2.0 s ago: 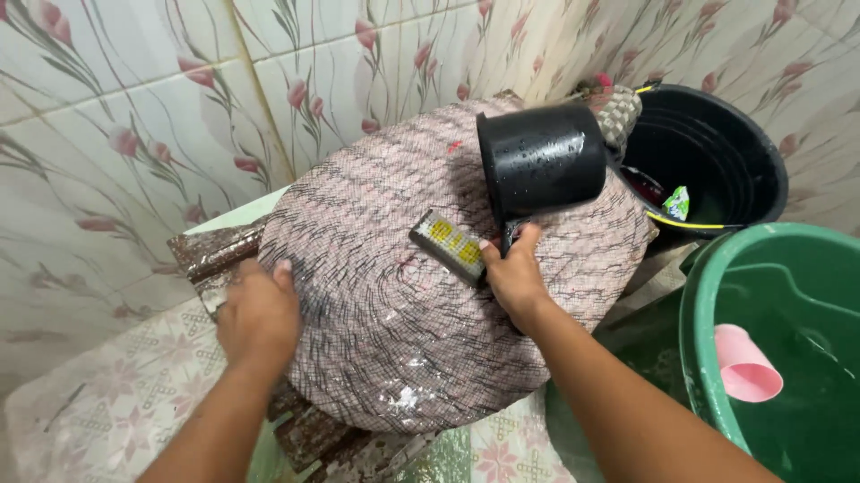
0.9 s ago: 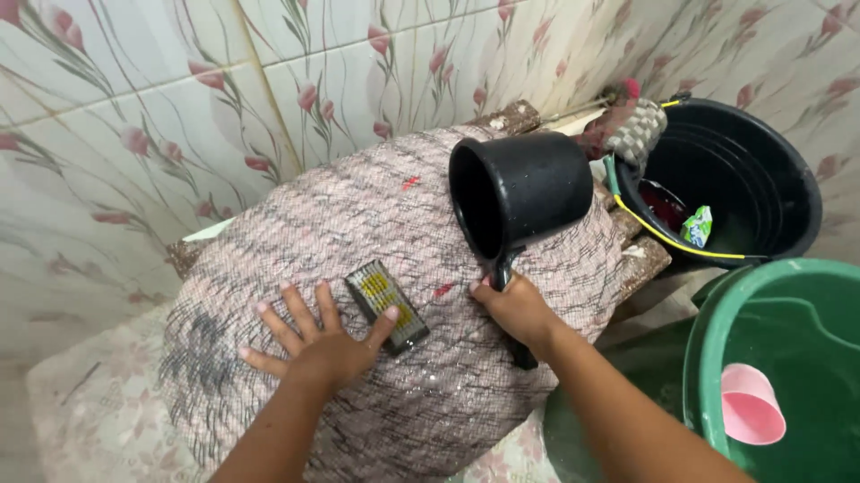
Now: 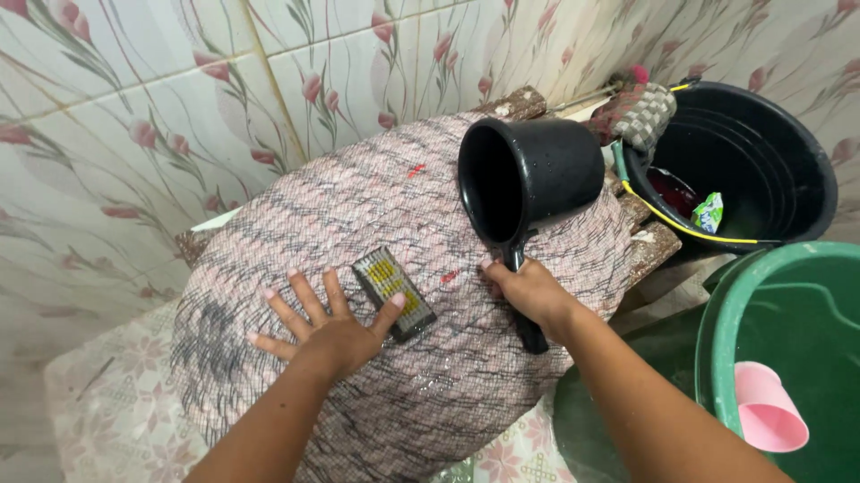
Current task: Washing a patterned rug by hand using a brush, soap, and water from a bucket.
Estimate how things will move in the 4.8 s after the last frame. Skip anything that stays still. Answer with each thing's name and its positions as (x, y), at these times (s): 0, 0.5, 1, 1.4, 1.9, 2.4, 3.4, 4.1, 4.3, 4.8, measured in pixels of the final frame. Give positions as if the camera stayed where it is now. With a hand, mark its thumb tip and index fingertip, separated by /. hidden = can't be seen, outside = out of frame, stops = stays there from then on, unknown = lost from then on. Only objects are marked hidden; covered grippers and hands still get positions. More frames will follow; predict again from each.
black plastic water dipper: (529, 176) (537, 183) (549, 187) outside (734, 366) (665, 392) outside (804, 41) (833, 60) outside
left hand: (403, 301)/(328, 270) (408, 289)/(333, 259) (407, 281)/(335, 251) (486, 267)/(443, 206) (700, 378)/(706, 318) (703, 377)/(702, 325) (590, 251)/(579, 187) (452, 233)/(425, 162) (486, 237)/(462, 169) (635, 282)/(620, 216)
right hand: (484, 264)/(493, 291) (499, 268)/(503, 282) (540, 259)/(544, 261) (792, 293)/(800, 300) (719, 404)/(730, 413) (645, 434)/(661, 438) (843, 269)/(844, 280) (714, 178)/(740, 159) (735, 210)/(771, 179) outside

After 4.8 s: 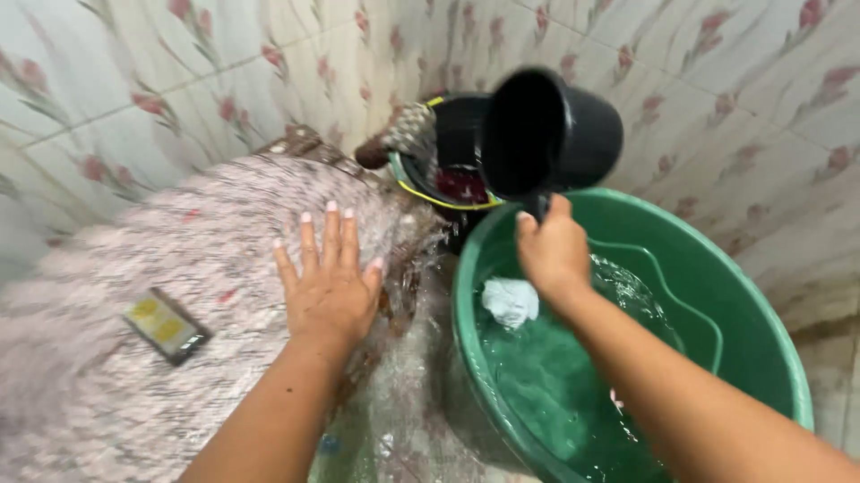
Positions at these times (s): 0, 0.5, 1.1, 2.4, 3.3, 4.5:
black plastic water dipper: (548, 137) (582, 350) (514, 353) (442, 10) (519, 282) (519, 282)
left hand: (375, 263)/(346, 214) (496, 315)/(480, 269) (491, 318)/(481, 277) (216, 207)/(192, 156) (199, 49)/outside outside
right hand: (525, 215)/(546, 201) (586, 384)/(601, 381) (557, 370)/(547, 384) (369, 115)/(400, 98) (458, 70)/(488, 40) outside

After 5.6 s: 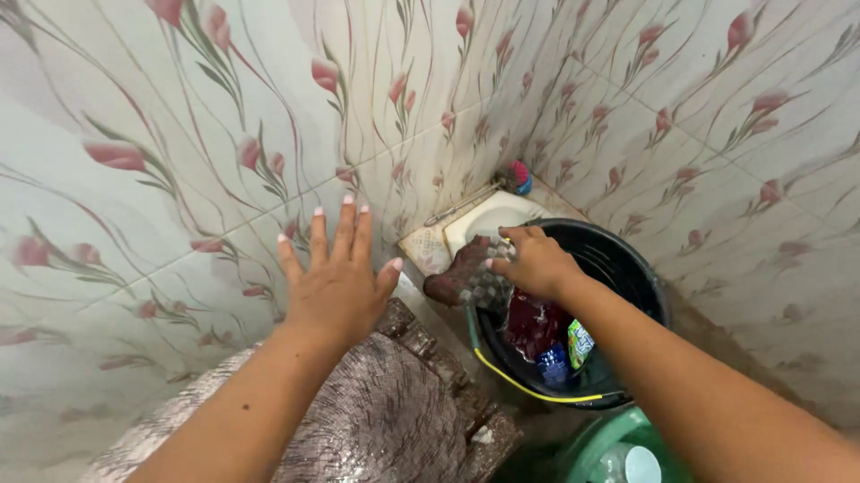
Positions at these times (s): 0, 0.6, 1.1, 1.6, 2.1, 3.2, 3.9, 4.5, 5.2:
red and gray checkered rug: (473, 272) (478, 275) (489, 277) (413, 218) (242, 318) (235, 464) (196, 419) (97, 332) outside
left hand: (395, 261)/(361, 208) (403, 282)/(378, 234) (379, 288)/(351, 243) (351, 268)/(308, 240) (2, 247)/(9, 222) (203, 374)/(210, 364) outside outside outside
right hand: (490, 265)/(506, 230) (471, 320)/(474, 273) (528, 281)/(519, 269) (465, 156)/(453, 127) (301, 201)/(303, 149) (189, 406)/(172, 388) (291, 203)/(287, 176) (308, 111)/(310, 91) (431, 305)/(412, 275)

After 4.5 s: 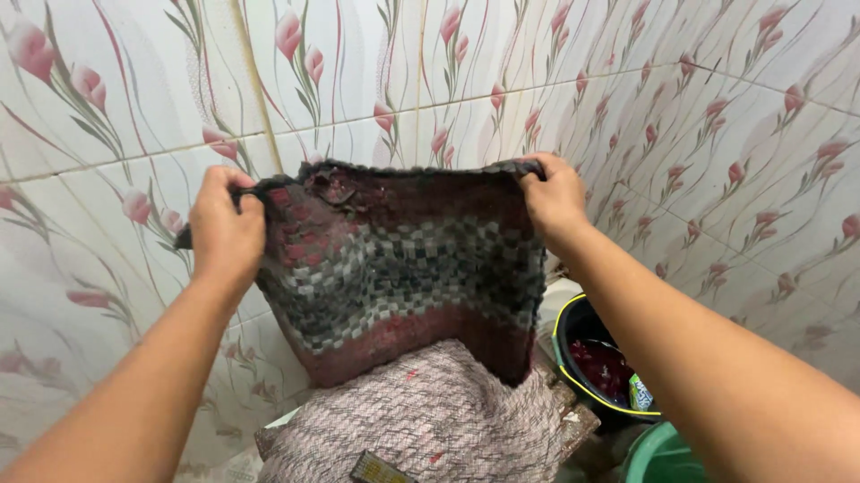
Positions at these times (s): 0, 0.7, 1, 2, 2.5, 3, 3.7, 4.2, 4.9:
scrub brush with yellow and white bristles: (382, 471) hidden hidden hidden hidden outside (482, 482) (435, 443) (435, 443)
red and gray checkered rug: (403, 268) (410, 422) (410, 422) (410, 422) (408, 434) (408, 438) (414, 467) outside outside
left hand: (245, 198)/(245, 186) (330, 336)/(327, 306) (336, 383)/(326, 335) outside/(368, 460) (358, 478)/(356, 462) (355, 460)/(338, 445) outside outside/(417, 482) outside/(542, 450)
right hand: (518, 177)/(516, 169) (567, 281)/(554, 267) (528, 326)/(519, 303) outside/(430, 473) outside outside/(388, 467) outside/(512, 454) outside/(516, 464) outside

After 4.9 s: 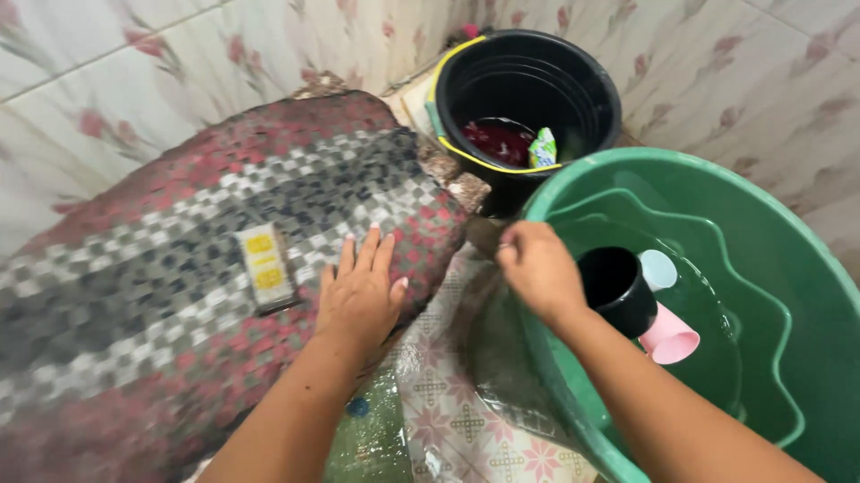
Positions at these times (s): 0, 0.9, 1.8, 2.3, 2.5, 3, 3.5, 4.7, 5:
black plastic water dipper: (617, 291) (617, 291) (585, 285) (575, 117) (459, 73) (271, 24) (688, 164) (697, 266) (723, 101)
left hand: (402, 283)/(386, 236) (443, 246)/(431, 214) (428, 241)/(418, 206) (329, 237)/(313, 187) (278, 240)/(254, 186) (191, 242)/(147, 179) (402, 227)/(374, 161) (551, 281)/(537, 227) (435, 200)/(408, 136)
right hand: (507, 249)/(509, 238) (583, 303)/(606, 321) (564, 302)/(574, 334) (543, 212)/(542, 233) (471, 196)/(477, 218) (382, 212)/(412, 214) (596, 222)/(623, 228) (645, 309)/(620, 326) (599, 218)/(603, 245)

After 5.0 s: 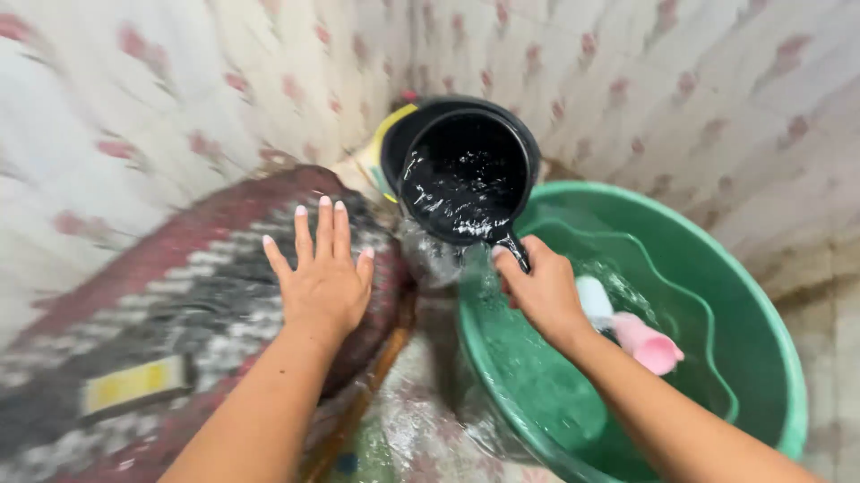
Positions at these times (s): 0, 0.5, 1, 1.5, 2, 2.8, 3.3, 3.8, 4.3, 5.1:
black plastic water dipper: (468, 174) (315, 76) (219, 23) (522, 176) (579, 343) (544, 281) (377, 142) (295, 90) (491, 195) (491, 322)
left hand: (367, 253)/(336, 205) (230, 237)/(204, 188) (254, 237)/(228, 191) (330, 233)/(305, 185) (482, 276)/(466, 229) (423, 274)/(406, 228) (282, 254)/(266, 205) (259, 268)/(237, 217) (325, 257)/(299, 203) (173, 377)/(132, 321)
right hand: (498, 249)/(509, 271) (370, 172)/(403, 177) (325, 182)/(356, 177) (533, 207)/(520, 225) (573, 377)/(586, 401) (571, 330)/(548, 354) (413, 222)/(434, 234) (357, 201)/(391, 205) (517, 236)/(550, 243) (290, 300)/(294, 275)

